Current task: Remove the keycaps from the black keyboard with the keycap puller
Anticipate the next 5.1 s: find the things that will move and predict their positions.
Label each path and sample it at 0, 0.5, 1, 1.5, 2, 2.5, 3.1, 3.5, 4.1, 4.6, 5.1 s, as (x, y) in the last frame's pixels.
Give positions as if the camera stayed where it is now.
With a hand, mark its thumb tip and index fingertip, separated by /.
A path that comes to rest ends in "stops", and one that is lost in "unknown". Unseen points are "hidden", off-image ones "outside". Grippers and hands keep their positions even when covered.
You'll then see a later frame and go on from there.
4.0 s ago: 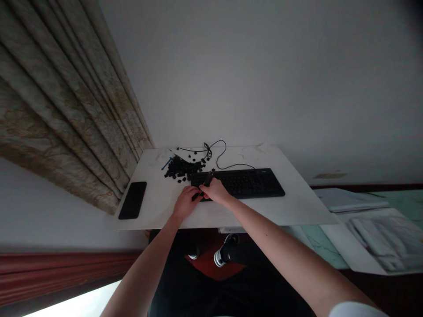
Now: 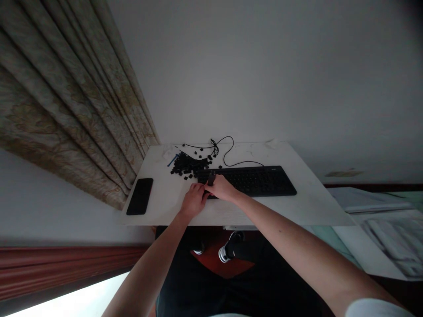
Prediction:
black keycap puller: (211, 179) (211, 180) (230, 153) (266, 197) (262, 193) (263, 194) (263, 194) (250, 182) (219, 177) stops
left hand: (207, 194)/(208, 191) (208, 194)/(208, 190) (204, 190)/(206, 187) (194, 183)/(198, 182) (190, 175)/(191, 172) (186, 176)/(192, 175) (205, 195)/(209, 190) (209, 195)/(211, 189) (208, 194)/(211, 188) (211, 195)/(213, 192) (212, 194)/(212, 192)
right hand: (206, 187)/(209, 193) (206, 187)/(210, 193) (214, 164)/(216, 166) (257, 186)/(255, 184) (254, 186)/(252, 183) (255, 186)/(252, 183) (256, 186)/(255, 183) (232, 180)/(232, 184) (211, 184)/(214, 187) (210, 187)/(211, 189) (211, 187)/(212, 191)

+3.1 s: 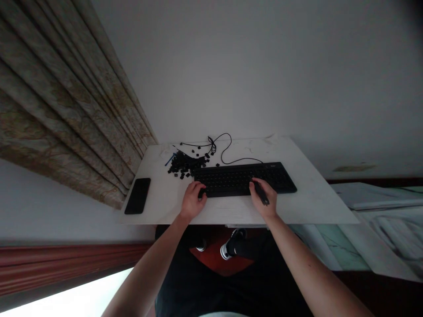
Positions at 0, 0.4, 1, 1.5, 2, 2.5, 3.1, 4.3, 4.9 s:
black keycap puller: (260, 192) (245, 180) (215, 176) (211, 175) (212, 175) (211, 165) (255, 189) (254, 189) (221, 174)
left hand: (202, 194)/(205, 189) (206, 194)/(208, 188) (204, 192)/(208, 187) (208, 193)/(209, 190) (209, 193)/(209, 191) (208, 192)/(208, 190) (199, 189)/(199, 185) (210, 194)/(213, 186) (210, 191)/(212, 187)
right hand: (252, 184)/(252, 180) (226, 178)/(227, 182) (207, 183)/(209, 186) (206, 185)/(207, 188) (207, 186)/(208, 189) (204, 176)/(206, 180) (235, 185)/(235, 186) (234, 184)/(235, 187) (213, 182)/(214, 185)

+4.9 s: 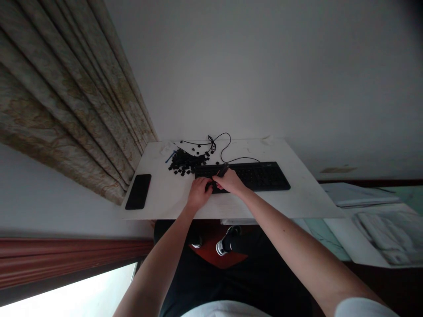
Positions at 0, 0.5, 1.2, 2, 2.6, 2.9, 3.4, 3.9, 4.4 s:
black keycap puller: (221, 172) (215, 171) (213, 161) (214, 168) (215, 170) (216, 166) (218, 167) (215, 172) (219, 174)

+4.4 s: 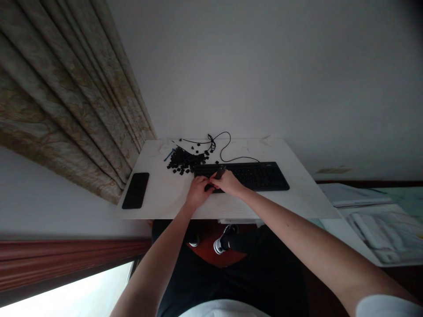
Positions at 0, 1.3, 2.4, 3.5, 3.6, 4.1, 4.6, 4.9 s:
black keycap puller: (219, 173) (213, 158) (276, 186) (277, 186) (278, 186) (277, 186) (253, 172) (247, 172)
left hand: (213, 189)/(213, 186) (210, 185)/(211, 185) (188, 163)/(189, 163) (185, 177)/(188, 174) (185, 172)/(189, 167) (229, 187)/(230, 183) stops
right hand: (212, 180)/(210, 183) (206, 166)/(208, 169) (262, 178)/(260, 182) (262, 177)/(260, 182) (262, 177)/(260, 182) (263, 178)/(261, 182) (238, 175)/(241, 178) (234, 177)/(237, 180)

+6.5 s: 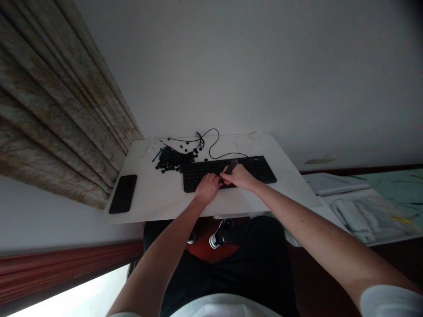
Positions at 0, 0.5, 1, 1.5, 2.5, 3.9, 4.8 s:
black keycap puller: (230, 168) (235, 164) (231, 169) (231, 170) (261, 182) stops
long black spacebar keycap: hidden hidden hidden hidden hidden (201, 160) (169, 175)
left hand: (221, 184)/(219, 182) (222, 186)/(221, 181) (219, 184)/(220, 182) (221, 185)/(220, 181) (213, 186)/(217, 183) (199, 163)/(200, 160) (168, 178)/(170, 173)
right hand: (219, 176)/(221, 179) (222, 171)/(226, 173) (219, 176)/(223, 178) (220, 176)/(222, 179) (245, 174)/(244, 178) stops

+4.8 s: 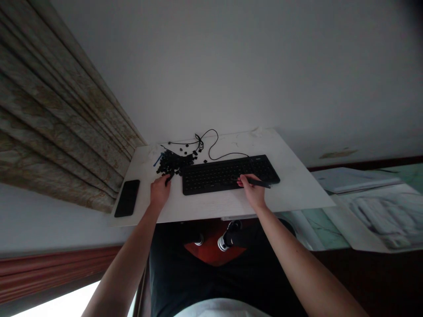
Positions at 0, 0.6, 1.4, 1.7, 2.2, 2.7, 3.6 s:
left hand: (168, 182)/(170, 176) (206, 185)/(209, 186) (208, 186)/(211, 185) (208, 186)/(211, 185) (206, 183)/(209, 184) (200, 185)/(206, 190) (201, 184)/(205, 189)

